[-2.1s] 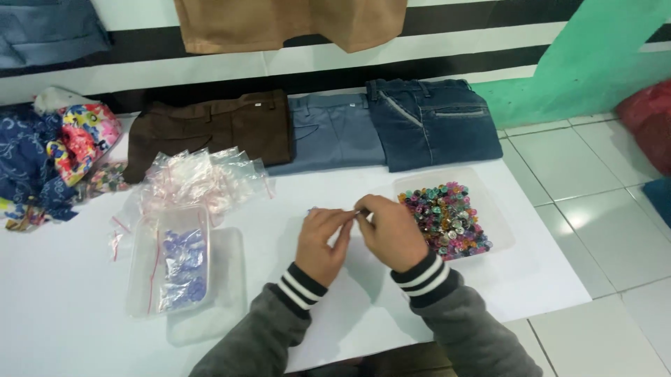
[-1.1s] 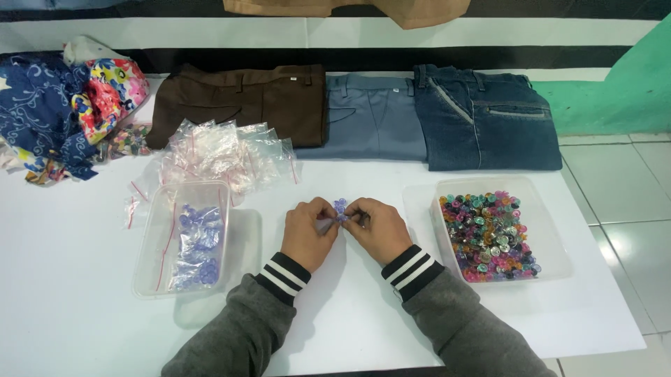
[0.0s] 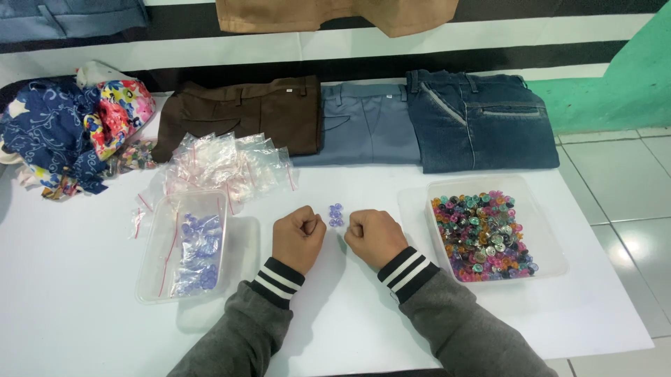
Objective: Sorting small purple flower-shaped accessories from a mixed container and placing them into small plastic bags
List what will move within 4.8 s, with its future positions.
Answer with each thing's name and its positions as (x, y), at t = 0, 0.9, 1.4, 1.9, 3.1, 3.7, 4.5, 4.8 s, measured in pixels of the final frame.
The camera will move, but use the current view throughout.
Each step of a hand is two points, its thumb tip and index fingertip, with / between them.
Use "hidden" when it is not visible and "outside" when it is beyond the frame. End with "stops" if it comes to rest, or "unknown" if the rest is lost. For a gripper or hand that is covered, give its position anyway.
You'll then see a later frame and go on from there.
left hand: (315, 219)/(309, 235) (318, 230)/(315, 240) (328, 231)/(321, 247) (365, 250)/(354, 262) (473, 229)/(479, 218) (481, 227)/(486, 212) (468, 223)/(478, 219) (465, 223)/(475, 218)
right hand: (353, 233)/(359, 242) (342, 245)/(353, 253) (346, 252)/(344, 228) (395, 299)/(393, 282) (491, 224)/(485, 214) (486, 223)/(487, 214) (491, 238)/(481, 218) (495, 224)/(485, 210)

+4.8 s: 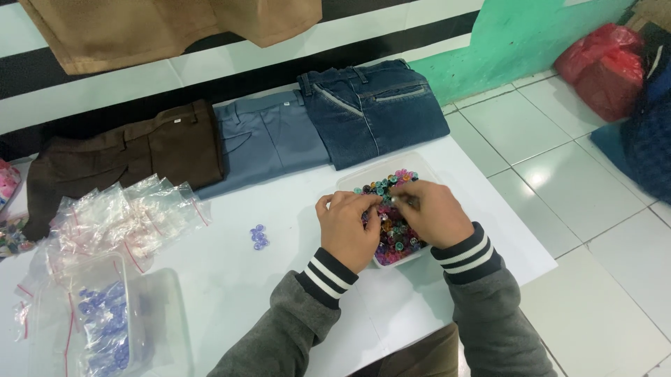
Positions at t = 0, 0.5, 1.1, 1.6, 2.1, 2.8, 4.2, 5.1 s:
left hand: (372, 210)/(381, 203) (368, 208)/(380, 199) (387, 208)/(390, 197) (380, 210)/(384, 192) (389, 208)/(390, 196) (386, 209)/(384, 205) (262, 266)/(258, 264) (245, 262)/(248, 253)
right hand: (400, 203)/(390, 192) (391, 216)/(380, 202) (389, 200)/(382, 196) (394, 200)/(388, 187) (394, 200)/(390, 194) (408, 197)/(403, 189) (267, 259)/(266, 253) (267, 242)/(259, 241)

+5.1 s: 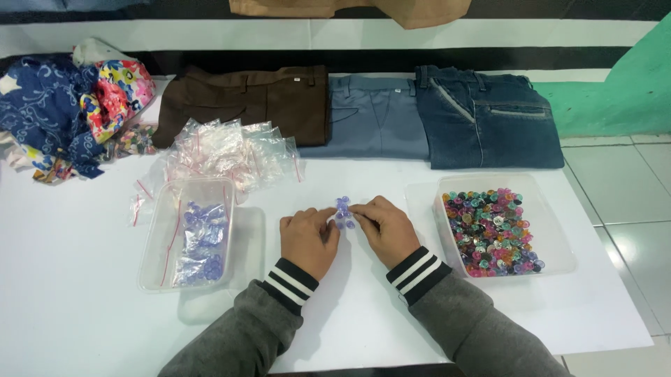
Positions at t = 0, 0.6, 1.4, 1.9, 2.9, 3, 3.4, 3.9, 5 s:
small clear zip bag: hidden hidden (299, 160) (334, 159) (342, 183) (343, 188) (340, 187) (321, 174) (328, 178)
left hand: (332, 224)/(334, 216) (333, 217)/(333, 207) (309, 173)/(307, 176) (344, 179)/(342, 186) (354, 199)/(345, 161) (355, 199)/(346, 162) (347, 198)/(343, 160) (333, 180)/(312, 154) (342, 187)/(324, 159)
right hand: (359, 212)/(350, 209) (359, 210)/(349, 204) (357, 183)/(352, 182) (349, 170)/(344, 168) (352, 176)/(349, 176) (353, 175)/(349, 177) (343, 183)/(347, 189) (355, 187)/(347, 180) (365, 175)/(354, 165)

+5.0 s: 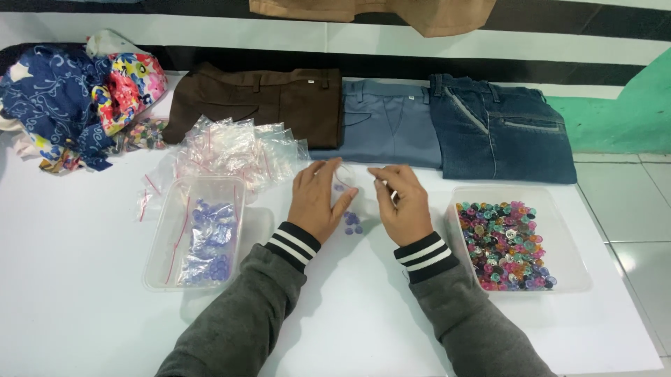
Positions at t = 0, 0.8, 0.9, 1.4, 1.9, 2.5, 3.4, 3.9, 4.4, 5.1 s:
small clear zip bag: (342, 181) (341, 184) (341, 185) (352, 188) (339, 183) (349, 188) (323, 170) (358, 194) (354, 200) (361, 199)
bunch of purple flower beads: (352, 223) (353, 227) (352, 226) (355, 228) (337, 188) (343, 194) (322, 175) (356, 198) (353, 204) (361, 205)
left hand: (356, 191)/(339, 162) (354, 190)/(337, 161) (355, 191)/(338, 162) (364, 198)/(350, 166) (354, 189)/(337, 161) (362, 200)/(346, 167) (336, 174)/(314, 149) (372, 207)/(359, 172) (369, 210)/(361, 175) (372, 216)/(358, 201)
right hand: (381, 180)/(370, 169) (363, 217)/(360, 216) (364, 215)/(361, 215) (374, 182)/(372, 179) (355, 231)/(351, 210) (373, 190)/(374, 185) (324, 237)/(324, 232) (380, 179)/(377, 173) (368, 184)/(366, 182) (373, 186)/(370, 191)

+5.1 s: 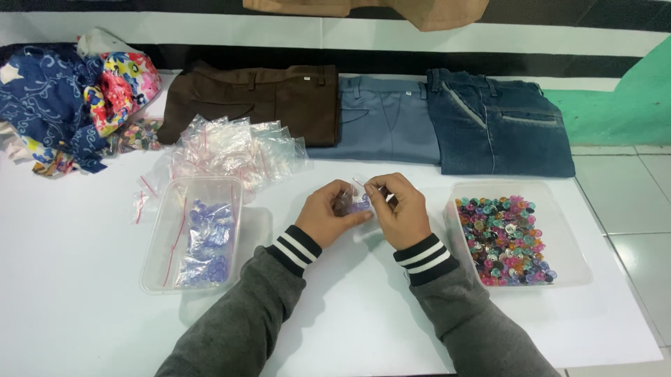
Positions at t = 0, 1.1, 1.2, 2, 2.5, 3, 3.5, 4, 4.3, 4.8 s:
small clear zip bag: (359, 198) (352, 212) (357, 204) (347, 235) (353, 231) (329, 246) (234, 240) (193, 205) (186, 227) (192, 224)
bunch of purple flower beads: (359, 204) (347, 227) (347, 230) (348, 258) (353, 254) hidden hidden hidden (179, 233) (189, 228)
left hand: (370, 215)/(356, 200) (351, 196)/(349, 193) (346, 194)/(347, 195) (344, 241)/(338, 231) (338, 255)/(333, 235) (312, 268)/(306, 267) (204, 257)/(211, 251) (148, 239)/(144, 212) (152, 249)/(144, 234) (156, 258)/(153, 248)
right hand: (371, 185)/(367, 190) (360, 206)/(361, 188) (356, 206)/(355, 199) (353, 237)/(353, 236) (359, 236)/(363, 237) (329, 274)/(325, 265) (203, 269)/(203, 254) (188, 224)/(186, 195) (179, 257)/(168, 224) (204, 252)/(203, 248)

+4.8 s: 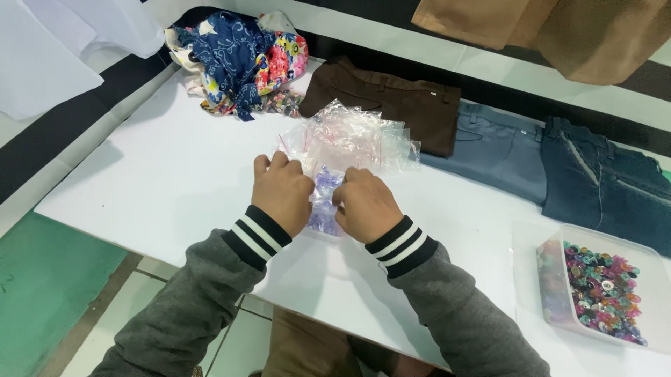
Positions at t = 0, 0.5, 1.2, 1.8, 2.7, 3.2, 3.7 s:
small clear zip bag: (325, 186) (329, 186) (340, 184) stops
bunch of purple flower beads: (325, 188) (330, 187) (343, 185) stops
left hand: (304, 202)/(305, 193) (323, 198)/(321, 190) (461, 259)/(463, 246) (597, 274)/(641, 274) (584, 270)/(619, 267) (582, 269)/(615, 265) (591, 271)/(616, 265)
right hand: (342, 210)/(340, 207) (337, 208)/(340, 207) (490, 276)/(485, 263) (594, 316)/(597, 299) (621, 295)/(612, 282) (596, 281)/(594, 280) (604, 279)/(589, 276)

